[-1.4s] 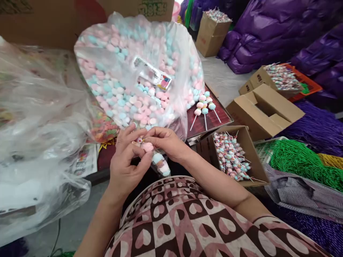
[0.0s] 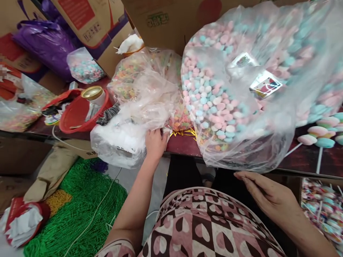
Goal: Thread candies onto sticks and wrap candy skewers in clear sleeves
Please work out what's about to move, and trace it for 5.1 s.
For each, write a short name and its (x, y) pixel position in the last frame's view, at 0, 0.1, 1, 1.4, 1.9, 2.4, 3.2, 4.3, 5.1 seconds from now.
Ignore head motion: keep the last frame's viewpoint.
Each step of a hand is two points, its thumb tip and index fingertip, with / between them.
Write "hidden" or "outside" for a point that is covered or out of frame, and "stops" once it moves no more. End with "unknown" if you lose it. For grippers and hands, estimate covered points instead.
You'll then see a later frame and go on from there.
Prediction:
pink and white candy skewer: (317, 132) (317, 132) (317, 132) (317, 132) (317, 132) (317, 132) (317, 132) (339, 134) (285, 162)
clear printed candy sleeve: hidden hidden hidden (190, 144) (219, 161) (227, 158) (241, 155) (224, 141) (229, 146)
left hand: (167, 132)/(162, 128) (166, 132)/(162, 128) (159, 129)/(160, 130) (183, 147)/(184, 146) (212, 157)/(211, 144) (217, 155)/(210, 160) (228, 150)/(221, 159) (212, 139)/(210, 143) (213, 138)/(213, 144)
right hand: (245, 181)/(237, 175) (243, 180)/(235, 174) (228, 182)/(220, 179) (227, 166)/(216, 164) (230, 154)/(226, 150) (237, 156)/(238, 156) (257, 151)/(255, 157) (332, 146)/(332, 155) (311, 184)/(305, 179)

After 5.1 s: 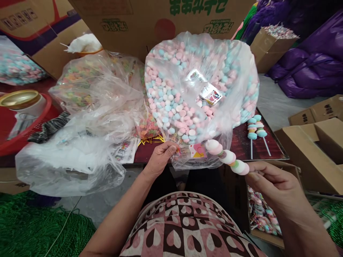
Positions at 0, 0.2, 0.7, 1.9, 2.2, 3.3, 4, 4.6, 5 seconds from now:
pink and white candy skewer: (229, 158) (226, 158) (240, 156) (220, 164) (211, 165) (204, 159) (195, 150) (189, 150) (186, 146)
clear printed candy sleeve: (190, 151) (190, 150) (189, 151) (193, 158) (195, 160) (192, 150) (185, 143) (180, 141) (177, 133)
left hand: (176, 146)/(178, 150) (175, 146)/(178, 150) (175, 146)/(177, 149) (181, 150)/(181, 155) (184, 152)/(182, 158) (191, 146)/(192, 141) (191, 143)/(190, 148) (187, 141)/(195, 146) (195, 147)/(196, 148)
right hand: (244, 172)/(241, 169) (244, 174)/(241, 169) (257, 172)/(256, 166) (241, 173)/(239, 171) (235, 173)/(231, 172) (218, 171)/(214, 169) (210, 163)/(205, 162) (202, 163)/(196, 166) (199, 166)/(193, 166)

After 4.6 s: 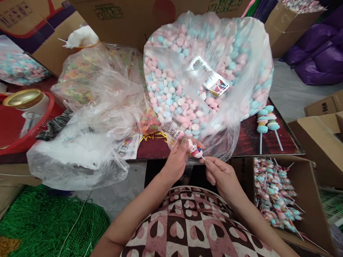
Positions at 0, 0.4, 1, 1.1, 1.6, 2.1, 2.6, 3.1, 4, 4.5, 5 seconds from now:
pink and white candy skewer: (191, 146) (188, 142) (186, 142) (184, 142) (185, 139) (188, 133) (194, 138) (195, 137) (194, 141) (194, 141) (198, 139)
clear printed candy sleeve: (181, 137) (178, 129) (176, 130) (174, 129) (179, 130) (186, 126) (194, 130) (196, 130) (196, 131) (196, 132) (199, 134)
left hand: (189, 137)/(198, 142) (198, 143)/(199, 144) (201, 147)/(204, 148) (201, 149)/(203, 143) (195, 146)/(200, 143) (195, 146)/(194, 149) (191, 149)/(193, 158) (196, 149)/(192, 157) (195, 148)/(193, 153) stops
right hand: (206, 160)/(199, 161) (203, 162)/(196, 162) (199, 162)/(193, 160) (200, 161)/(193, 160) (199, 161)/(194, 165) (199, 165)/(193, 167) (202, 148)/(197, 145) (201, 148)/(197, 148) (201, 150)/(199, 146) (201, 149)/(199, 148) (203, 153)/(200, 154)

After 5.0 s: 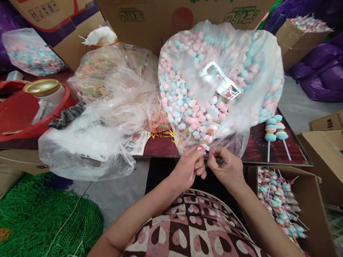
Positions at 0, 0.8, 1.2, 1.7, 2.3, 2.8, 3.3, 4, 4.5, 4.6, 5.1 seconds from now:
pink and white candy skewer: (208, 139) (202, 134) (201, 132) (197, 132) (203, 126) (182, 132) (179, 135) (198, 132) (198, 131) (198, 131) (191, 137)
clear printed candy sleeve: (210, 135) (204, 130) (203, 128) (200, 128) (206, 118) (177, 126) (175, 130) (196, 128) (196, 128) (196, 128) (188, 134)
left hand: (206, 148)/(204, 153) (202, 141)/(202, 137) (201, 139)/(198, 134) (196, 135)/(193, 131) (201, 139)/(197, 129) (194, 125)/(193, 124) (177, 121)/(181, 118) (205, 150)/(199, 144) (197, 149)/(198, 146) (195, 148)/(196, 147) (195, 151)/(196, 158)
right hand: (212, 154)/(209, 155) (207, 144)/(204, 142) (207, 141)/(202, 143) (204, 142)/(199, 144) (193, 154)/(190, 157) (204, 157)/(199, 157) (203, 157)/(199, 158) (209, 152)/(203, 151) (204, 154)/(200, 151) stops

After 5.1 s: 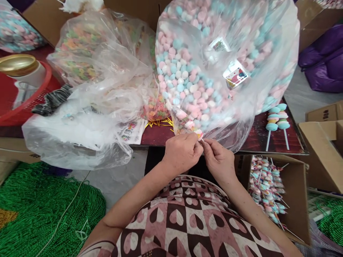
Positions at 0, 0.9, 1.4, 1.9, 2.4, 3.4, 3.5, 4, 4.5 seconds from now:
pink and white candy skewer: (190, 126) (190, 126) (208, 128) (196, 120) (195, 120) (192, 122) (198, 118) (188, 125) (193, 125)
clear printed candy sleeve: (188, 123) (188, 123) (204, 117) (195, 117) (194, 118) (189, 118) (197, 115) (185, 119) (192, 120)
left hand: (194, 141)/(195, 147) (194, 145)/(193, 152) (205, 140)/(207, 140) (201, 138)/(196, 146) (191, 129)/(193, 132) (200, 135)/(198, 143) (194, 132)/(198, 134) (206, 130)/(208, 122) (209, 141)/(204, 157)
right hand: (203, 143)/(197, 142) (200, 148)/(195, 149) (213, 146)/(207, 152) (206, 148)/(202, 150) (208, 148)/(202, 142) (208, 146)/(200, 146) (209, 147)/(201, 147) (202, 151)/(196, 156) (224, 138)/(212, 132)

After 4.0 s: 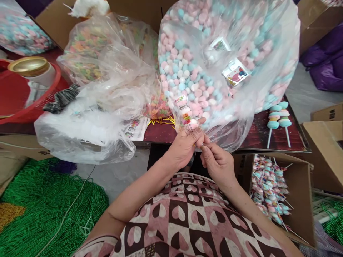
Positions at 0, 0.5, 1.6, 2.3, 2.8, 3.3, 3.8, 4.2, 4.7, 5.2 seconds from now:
pink and white candy skewer: (189, 121) (193, 119) (153, 128) (144, 124) (156, 122) (161, 123) (167, 124) (170, 124) (180, 129) (178, 128)
clear printed candy sleeve: (186, 115) (192, 114) (154, 114) (142, 113) (156, 110) (162, 110) (169, 110) (172, 112) (188, 115) (180, 113)
gold twist tie: hidden hidden (169, 122) (171, 122) (165, 124) (162, 124) (168, 126) (171, 126) (176, 140) (178, 134)
left hand: (206, 125)/(208, 118) (208, 133)/(204, 150) (157, 124)/(161, 131) (145, 122)/(152, 128) (159, 121)/(164, 127) (161, 122)/(168, 128) (165, 122)/(171, 131) (170, 123)/(174, 132) (179, 132)/(180, 144) (178, 127)/(178, 139)
right hand: (203, 147)/(197, 151) (223, 132)/(212, 127) (173, 123)/(173, 123) (177, 119)/(177, 120) (171, 125)/(172, 124) (170, 127)/(171, 127) (170, 127)/(173, 131) (171, 127)/(175, 131) (178, 134)/(175, 127) (181, 129)/(181, 129)

